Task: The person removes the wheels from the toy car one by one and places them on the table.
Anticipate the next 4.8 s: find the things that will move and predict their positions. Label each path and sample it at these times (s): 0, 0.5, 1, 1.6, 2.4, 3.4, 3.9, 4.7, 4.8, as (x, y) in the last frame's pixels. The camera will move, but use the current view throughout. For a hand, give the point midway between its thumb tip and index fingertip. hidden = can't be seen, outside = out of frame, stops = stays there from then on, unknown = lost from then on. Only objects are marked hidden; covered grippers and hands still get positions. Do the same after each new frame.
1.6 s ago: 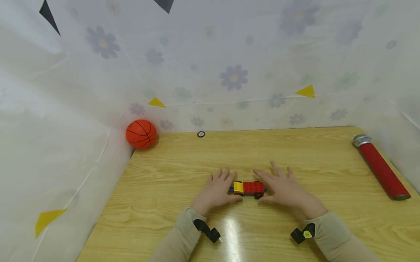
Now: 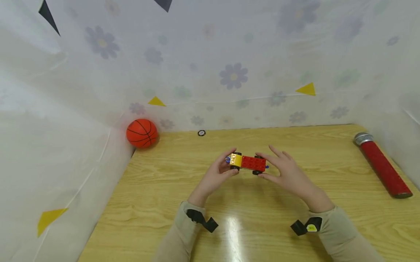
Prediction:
red and yellow toy car: (247, 162) (247, 157) (246, 154) (242, 153) (237, 152) (236, 158) (238, 163) stops
black toy wheel: (259, 156) (259, 153) (259, 150) (256, 149) (251, 155) (248, 165) (251, 172) (248, 174) (248, 174)
black toy wheel: (237, 154) (237, 147) (237, 143) (233, 140) (234, 138) (239, 146) (242, 152) stops
black toy wheel: (235, 168) (233, 161) (232, 158) (228, 156) hidden hidden hidden hidden hidden
left hand: (239, 159) (238, 153) (239, 148) (238, 145) (232, 145) (233, 150) (239, 155) stops
right hand: (260, 166) (259, 162) (259, 159) (254, 157) (253, 158) (249, 170) (247, 177) stops

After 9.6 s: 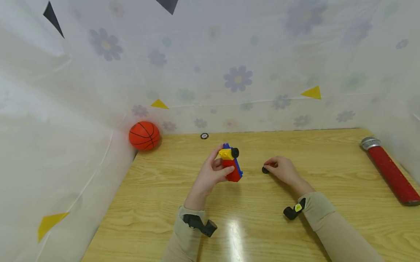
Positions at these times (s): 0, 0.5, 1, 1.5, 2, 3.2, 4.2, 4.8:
red and yellow toy car: (230, 163) (232, 164) (234, 165) (239, 168) (246, 173) (247, 176) (242, 171) (240, 170)
black toy wheel: (235, 153) (237, 154) (239, 155) (245, 158) (253, 163) (256, 167) (262, 159) (267, 157)
left hand: (230, 155) (231, 156) (233, 157) (240, 160) (248, 165) (250, 167) (243, 161) (240, 160)
right hand: (267, 166) (268, 158) (265, 153) (260, 156) (255, 164) (257, 171) (262, 162) (267, 159)

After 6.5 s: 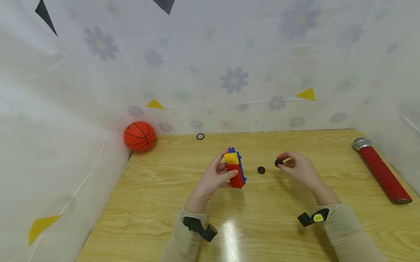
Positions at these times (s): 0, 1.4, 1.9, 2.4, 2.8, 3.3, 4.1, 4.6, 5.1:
red and yellow toy car: (235, 169) (236, 169) (236, 169) (236, 169) (236, 170) (237, 170) (240, 172) (242, 173) (244, 173)
left hand: (236, 160) (237, 160) (236, 160) (236, 159) (235, 158) (236, 159) (240, 161) (243, 163) (243, 165)
right hand: (280, 164) (281, 168) (281, 169) (282, 165) (282, 160) (273, 153) (257, 156) (249, 158) (248, 159)

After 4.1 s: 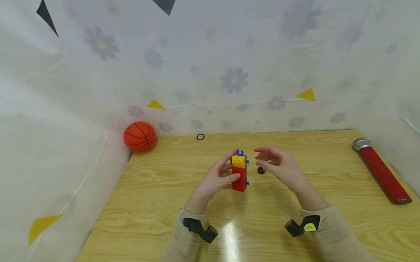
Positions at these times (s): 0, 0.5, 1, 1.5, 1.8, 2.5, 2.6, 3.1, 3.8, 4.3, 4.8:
black toy wheel: (232, 161) (235, 161) (238, 161) (241, 158) (241, 158) (248, 165) (249, 166) (252, 169) (258, 167) (255, 167) (253, 169)
left hand: (240, 161) (243, 163) (243, 165) (243, 170) (242, 169) (245, 173) (245, 174) (245, 172) (240, 165) (240, 162) (242, 166)
right hand: (257, 156) (249, 158) (248, 159) (252, 160) (253, 162) (252, 165) (252, 166) (251, 170) (255, 168) (252, 169) (252, 170)

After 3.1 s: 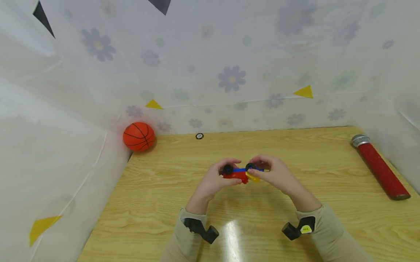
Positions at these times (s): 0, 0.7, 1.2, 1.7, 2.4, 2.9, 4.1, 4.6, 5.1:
red and yellow toy car: (242, 173) (242, 167) (239, 166) (237, 167) (237, 168) (237, 168) (240, 168) (240, 167) (234, 165)
black toy wheel: (251, 167) (256, 165) (253, 166) (251, 167) (250, 171) (251, 173) (253, 173) (254, 172) (267, 162)
left hand: (243, 171) (238, 164) (239, 161) (240, 164) (241, 163) (241, 164) (243, 163) (243, 162) (237, 160)
right hand: (249, 168) (253, 166) (250, 167) (250, 169) (250, 173) (250, 174) (252, 174) (253, 173) (268, 163)

